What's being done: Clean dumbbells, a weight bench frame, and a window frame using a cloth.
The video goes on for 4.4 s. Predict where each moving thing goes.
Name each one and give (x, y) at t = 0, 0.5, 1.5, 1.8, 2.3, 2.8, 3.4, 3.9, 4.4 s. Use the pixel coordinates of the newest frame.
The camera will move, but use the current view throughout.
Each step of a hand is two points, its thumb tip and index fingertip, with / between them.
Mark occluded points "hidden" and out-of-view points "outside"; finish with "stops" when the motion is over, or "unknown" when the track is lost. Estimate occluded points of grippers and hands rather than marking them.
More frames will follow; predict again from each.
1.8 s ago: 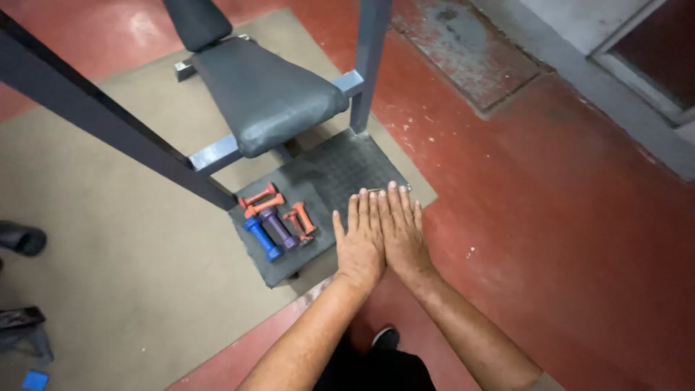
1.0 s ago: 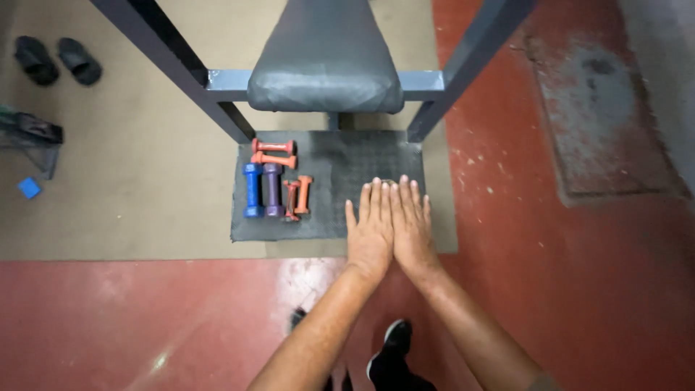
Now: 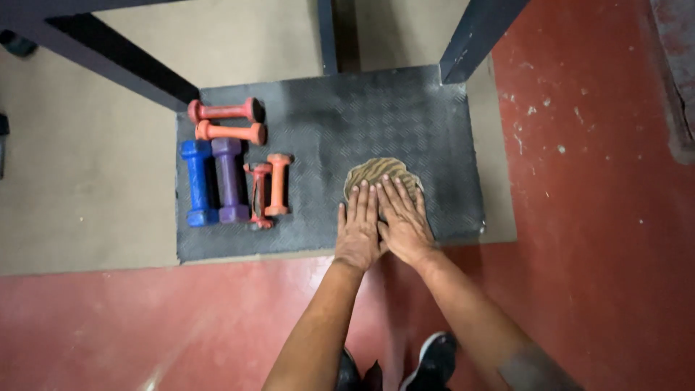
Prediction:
brown striped cloth: (383, 182) (380, 189) (416, 187) (431, 188) (435, 161) (437, 115) (445, 121) (443, 152) (453, 185)
left hand: (387, 238)/(370, 188) (383, 232)/(366, 186) (421, 248)/(403, 191) (416, 214)/(392, 162) (436, 211)/(407, 157) (440, 193)/(409, 153) (437, 190)/(424, 153) (438, 191)/(416, 154) (442, 198)/(428, 159)
right hand: (378, 223)/(380, 186) (379, 218)/(376, 190) (418, 206)/(416, 177) (428, 207)/(432, 177) (430, 178)/(427, 146) (430, 132)/(443, 99) (444, 141)/(451, 108) (439, 177)/(447, 143) (443, 208)/(454, 175)

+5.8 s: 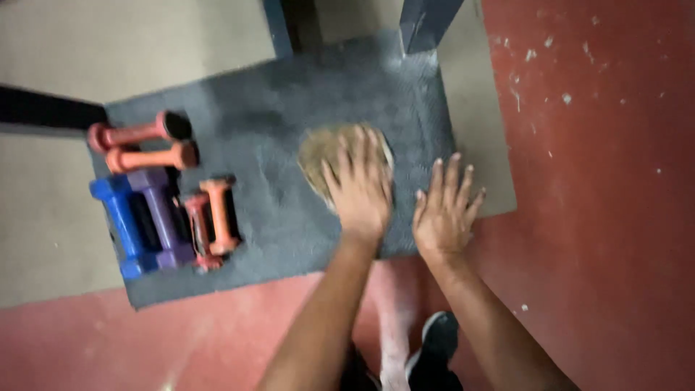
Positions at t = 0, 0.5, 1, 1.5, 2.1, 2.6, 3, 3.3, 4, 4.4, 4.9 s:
brown striped cloth: (341, 161) (338, 95) (373, 100) (368, 98) (354, 113) (332, 143) (317, 124) (276, 107) (309, 140) (253, 143) (267, 121)
left hand: (387, 176)/(372, 141) (384, 98)/(369, 63) (407, 105)/(398, 66) (407, 116)/(399, 69) (388, 139)/(389, 98) (367, 170)/(360, 130) (358, 143)/(347, 103) (322, 107)/(312, 89) (346, 160)/(340, 126) (291, 155)/(275, 117) (300, 146)/(300, 110)
right hand: (422, 193)/(441, 162) (393, 176)/(399, 141) (401, 172)/(406, 147) (405, 176)/(411, 139) (404, 175)/(406, 139) (404, 177)/(407, 144) (404, 174)/(405, 143) (405, 177)/(405, 147) (354, 180)/(358, 148) (305, 209)/(303, 174) (314, 205)/(311, 179)

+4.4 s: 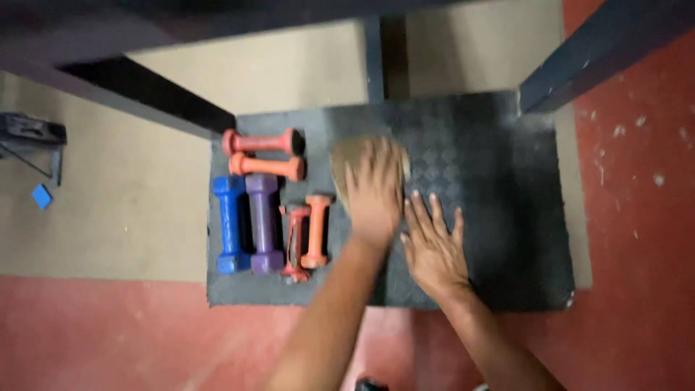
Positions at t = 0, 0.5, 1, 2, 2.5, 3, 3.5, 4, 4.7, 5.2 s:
brown striped cloth: (367, 166) (381, 149) (367, 233) (419, 285) (502, 290) outside hidden hidden hidden hidden
left hand: (399, 184)/(394, 146) (407, 177)/(415, 144) (400, 249)/(396, 215) (430, 320)/(413, 298) (474, 355)/(476, 298) outside unknown
right hand: (404, 238)/(409, 203) (414, 235)/(415, 209) (418, 237)/(415, 206) (430, 319)/(416, 287) (502, 326)/(510, 292) unknown

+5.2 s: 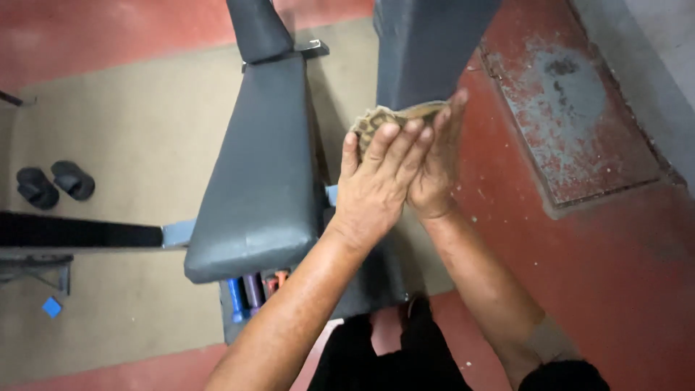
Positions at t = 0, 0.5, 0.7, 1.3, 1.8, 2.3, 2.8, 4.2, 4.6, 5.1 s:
brown striped cloth: (393, 126) (436, 33) (396, 132) (394, 149) (398, 168) (476, 199) (608, 219) (662, 65) outside outside
left hand: (396, 172)/(418, 133) (411, 117)/(443, 76) (390, 175)/(411, 147) (397, 180)/(420, 160) (403, 212)/(415, 180) (452, 245)/(472, 201) (585, 269)/(607, 217) (642, 102)/(664, 57) (690, 54)/outside outside
right hand: (410, 153)/(440, 115) (418, 132)/(458, 92) (409, 151)/(427, 126) (406, 161)/(438, 135) (417, 186)/(433, 161) (467, 232)/(487, 201) (590, 248)/(612, 216) (647, 101)/(667, 68) (686, 54)/outside outside

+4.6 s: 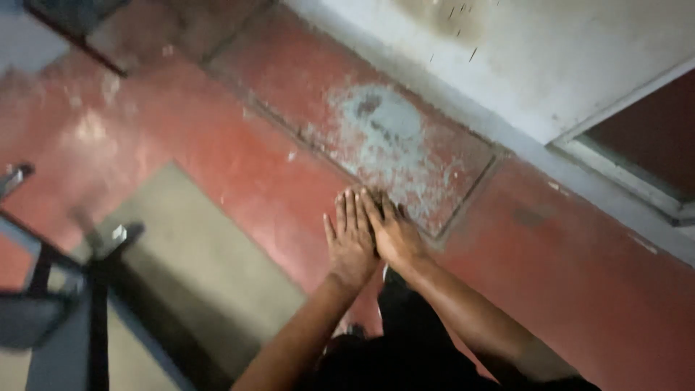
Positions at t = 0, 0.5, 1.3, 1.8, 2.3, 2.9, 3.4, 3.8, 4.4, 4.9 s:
brown striped cloth: (370, 200) (343, 119) (290, 5) outside outside outside outside outside outside outside
left hand: (373, 238)/(355, 200) (354, 153)/(335, 118) (301, 42)/(283, 8) outside outside outside outside outside outside outside
right hand: (376, 224)/(366, 193) (355, 146)/(344, 116) (299, 32)/(289, 2) outside outside outside outside outside outside outside

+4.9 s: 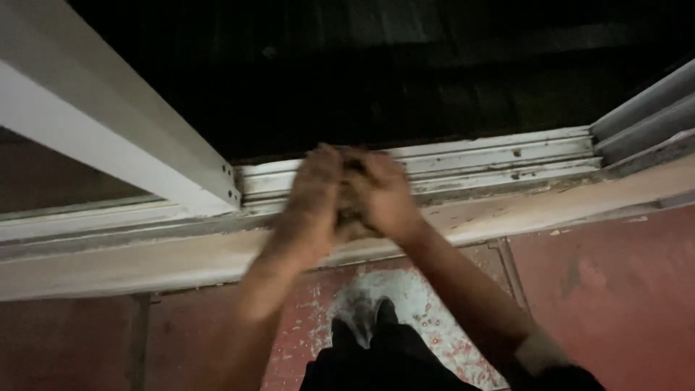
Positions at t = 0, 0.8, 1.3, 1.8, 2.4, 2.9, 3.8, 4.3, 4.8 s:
brown striped cloth: (354, 193) (460, 173) (452, 166) (465, 181) (493, 172) (472, 174) (436, 186) (455, 174) (410, 167)
left hand: (356, 220)/(333, 151) (438, 207)/(424, 144) (493, 212)/(493, 149) (477, 195)/(487, 165) (497, 185)/(508, 169) (485, 181)/(497, 156) (440, 194)/(462, 173) (470, 186)/(482, 169) (439, 181)/(445, 157)
right hand: (356, 185)/(346, 168) (477, 166)/(482, 148) (461, 205)/(474, 156) (537, 143)/(542, 127) (547, 144)/(547, 132) (515, 159)/(519, 137) (500, 155)/(515, 129) (493, 167)/(500, 147) (426, 188)/(446, 154)

